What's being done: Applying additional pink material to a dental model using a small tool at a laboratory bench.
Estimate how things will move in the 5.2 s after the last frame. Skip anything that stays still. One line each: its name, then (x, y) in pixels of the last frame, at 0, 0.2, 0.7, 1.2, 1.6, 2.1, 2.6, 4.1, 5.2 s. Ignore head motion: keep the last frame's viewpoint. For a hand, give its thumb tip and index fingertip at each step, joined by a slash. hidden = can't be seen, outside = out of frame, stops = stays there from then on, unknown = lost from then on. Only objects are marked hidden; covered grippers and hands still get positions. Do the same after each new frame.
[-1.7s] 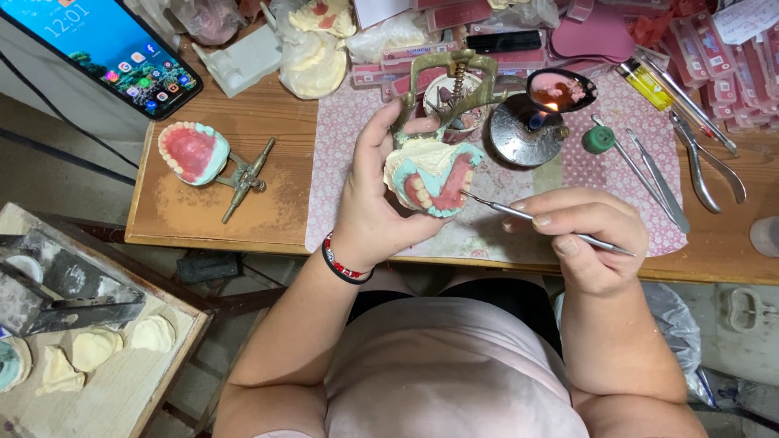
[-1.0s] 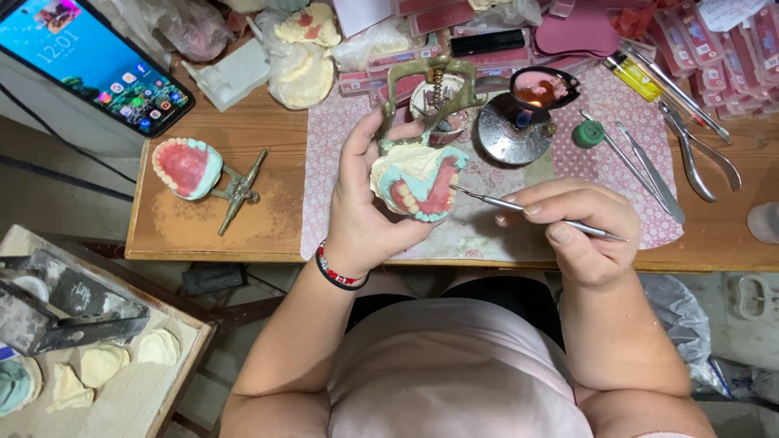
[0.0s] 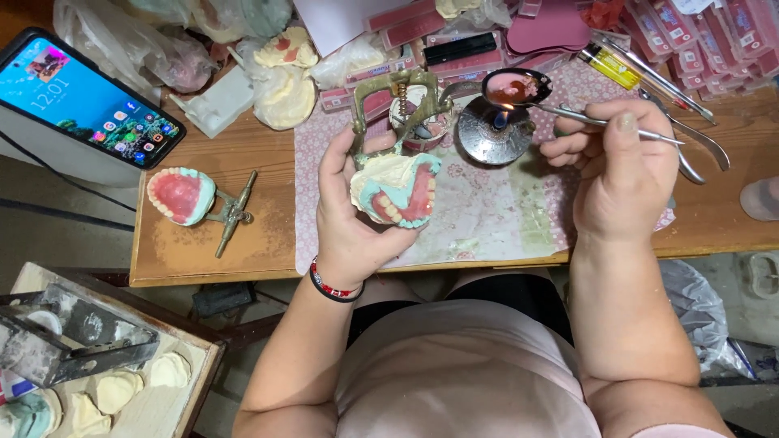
lower denture model on brass articulator: (396, 178) (396, 179) (403, 183) (402, 184) (403, 184) (407, 186) (410, 186) (385, 159) (386, 166)
thin metal wax spatula: (600, 123) (596, 123) (524, 204) (518, 201) (512, 214) (505, 213) (506, 214) (593, 168) (581, 154)
left hand: (424, 211)/(352, 131) (424, 211)/(353, 131) (423, 221)/(367, 131) (417, 225)/(367, 131) (416, 224)/(367, 132) (420, 224)/(378, 137) (417, 224)/(381, 136) (415, 201)/(340, 130) (415, 204)/(334, 127)
right hand: (620, 113)/(597, 112) (615, 112)/(593, 113) (540, 214)/(519, 202) (530, 217)/(512, 207) (521, 223)/(504, 212) (512, 220)/(496, 208) (516, 221)/(500, 210) (626, 123)/(609, 154) (600, 148)/(581, 149)

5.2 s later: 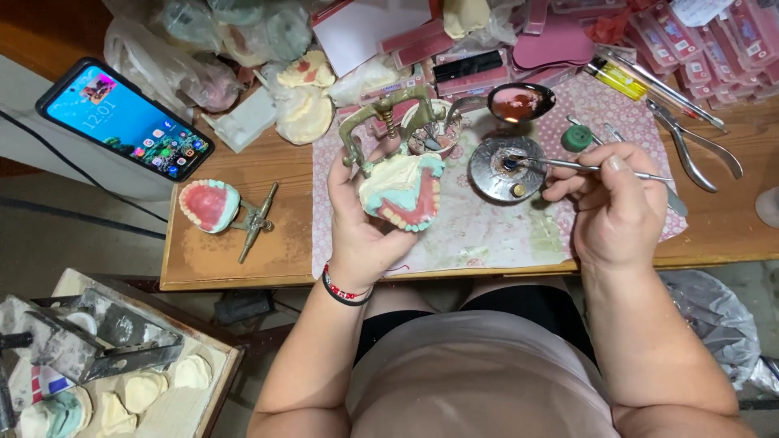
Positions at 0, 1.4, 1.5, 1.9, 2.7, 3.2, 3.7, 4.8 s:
thin metal wax spatula: (588, 168) (529, 233) (529, 234) (531, 231) (543, 221) (532, 219) (614, 135) (519, 226)
right hand: (606, 161)/(588, 162) (542, 246)/(525, 234) (543, 245)/(525, 232) (544, 242)/(525, 232) (555, 232)/(537, 220) (547, 231)/(530, 219) (629, 134)/(607, 128) (533, 235)/(509, 223)

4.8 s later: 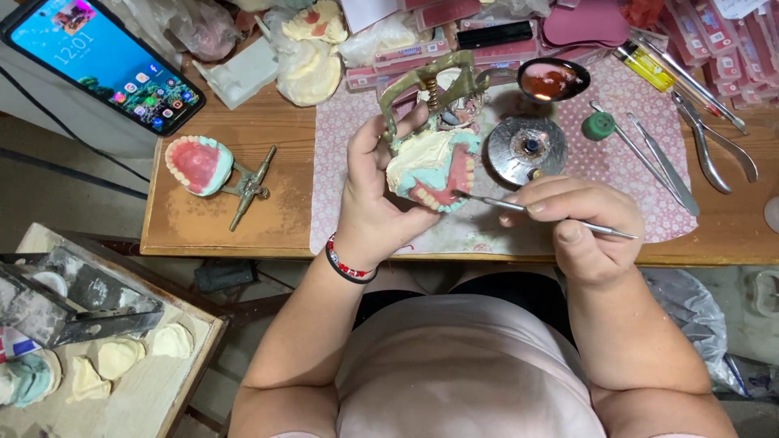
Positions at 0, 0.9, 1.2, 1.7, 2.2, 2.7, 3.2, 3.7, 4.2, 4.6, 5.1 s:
thin metal wax spatula: (545, 215) (544, 223) (541, 227) (542, 226) (535, 211) (532, 204) (581, 195) (613, 148) (619, 148) stops
left hand: (452, 202)/(388, 117) (449, 200)/(387, 118) (450, 200)/(388, 121) (451, 201)/(387, 120) (453, 198)/(389, 118) (443, 193)/(401, 119) (435, 194)/(410, 117) (443, 191)/(383, 114) (444, 197)/(378, 115) (441, 202)/(380, 123) (449, 198)/(378, 116)
right hand: (561, 226)/(533, 211) (562, 244)/(531, 225) (561, 244)/(530, 226) (560, 243)/(529, 224) (548, 227)/(523, 208) (535, 221)/(516, 201) (574, 197)/(548, 180) (623, 132)/(605, 143) (624, 133)/(608, 139) (628, 132)/(611, 141) (632, 134)/(615, 142)

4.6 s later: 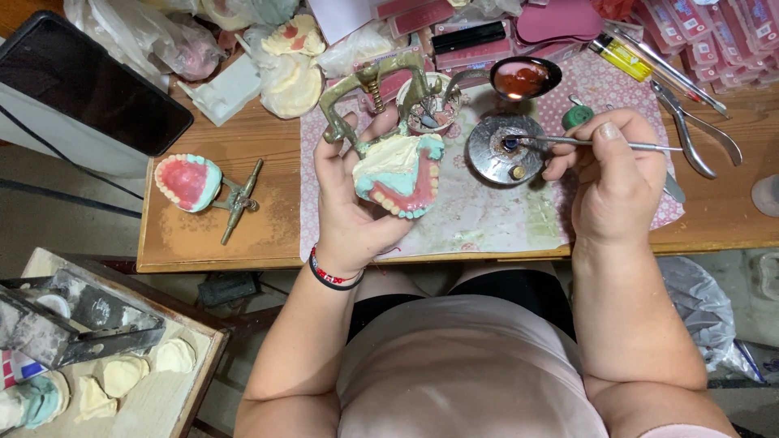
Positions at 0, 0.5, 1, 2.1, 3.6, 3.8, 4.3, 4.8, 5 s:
lower denture model on brass articulator: (397, 164) (406, 163) (416, 166) (418, 169) (416, 170) (416, 168) (417, 170) (426, 171) (427, 172)
thin metal wax spatula: (595, 142) (598, 143) (601, 157) (531, 204) (516, 216) stops
left hand: (420, 206)/(350, 134) (429, 202)/(350, 127) (418, 197)/(372, 125) (425, 209)/(385, 125) (424, 203)/(378, 131) (427, 205)/(376, 133) (434, 202)/(386, 130) (431, 206)/(404, 132) (430, 206)/(405, 133)
right hand: (599, 127)/(585, 137) (604, 128)/(589, 138) (599, 144)/(581, 151) (537, 212)/(516, 201) (518, 229)/(501, 213) (518, 228)/(502, 211) (517, 223)/(497, 208) (508, 218)/(491, 209) (503, 217)/(489, 208)

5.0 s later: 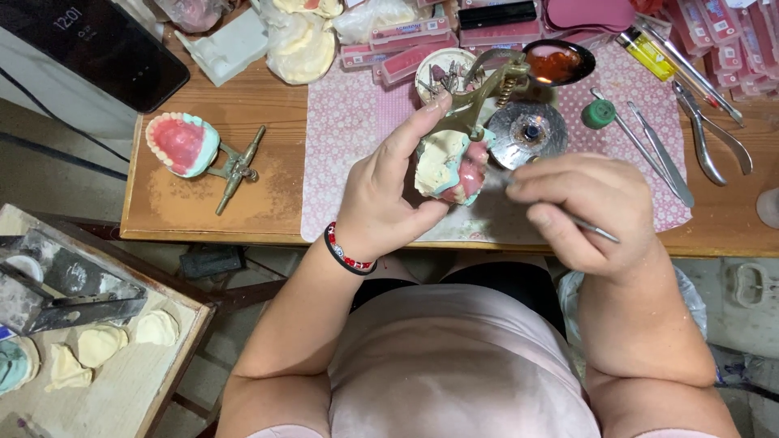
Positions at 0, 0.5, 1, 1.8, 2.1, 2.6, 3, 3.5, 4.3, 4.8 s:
lower denture model on brass articulator: (452, 153) (444, 151) (430, 155) (428, 155) (431, 153) (424, 152) (418, 152) (411, 139) (423, 138) (429, 149)
thin metal wax spatula: (545, 204) (645, 106) (645, 115) (532, 223) (531, 217) (516, 241) (515, 243) (633, 110) (641, 135) (552, 211)
left hand: (448, 191)/(435, 109) (456, 187)/(415, 119) (455, 191)/(387, 124) (454, 199)/(387, 129) (457, 198)/(388, 130) (456, 189)/(399, 93) (447, 189)/(391, 140) (447, 177)/(407, 106) (443, 181)/(430, 136) (450, 191)/(387, 90)
right hand: (532, 207)/(515, 197) (657, 93)/(637, 92) (661, 107)/(634, 105) (536, 238)/(517, 221) (529, 234)/(515, 215) (524, 265)/(508, 241) (521, 271)/(504, 248) (631, 114)/(628, 104) (655, 133)/(632, 127) (558, 222)/(541, 210)

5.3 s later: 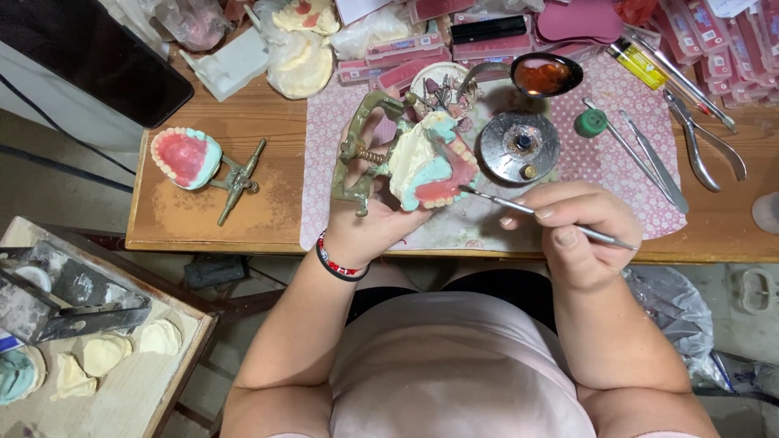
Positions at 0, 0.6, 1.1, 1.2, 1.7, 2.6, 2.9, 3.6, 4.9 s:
lower denture model on brass articulator: (424, 159) (424, 158) (424, 159) (424, 159) (426, 165) (422, 149) (425, 147) (427, 161) (440, 161)
thin metal wax spatula: (547, 217) (550, 204) (526, 225) (521, 226) (533, 211) (630, 114) (620, 117) (533, 200) (541, 198)
left hand: (445, 195)/(394, 127) (443, 194)/(393, 122) (442, 199)/(385, 151) (441, 200)/(378, 154) (445, 198)/(386, 108) (446, 195)/(364, 104) (442, 189)/(370, 105) (433, 189)/(388, 132) (439, 188)/(410, 129)
right hand: (559, 229)/(543, 218) (560, 218)/(547, 206) (538, 244)/(520, 221) (533, 249)/(515, 223) (541, 227)/(523, 210) (645, 107)/(622, 107) (632, 107)/(614, 107) (545, 211)/(529, 200) (543, 207)/(524, 194)

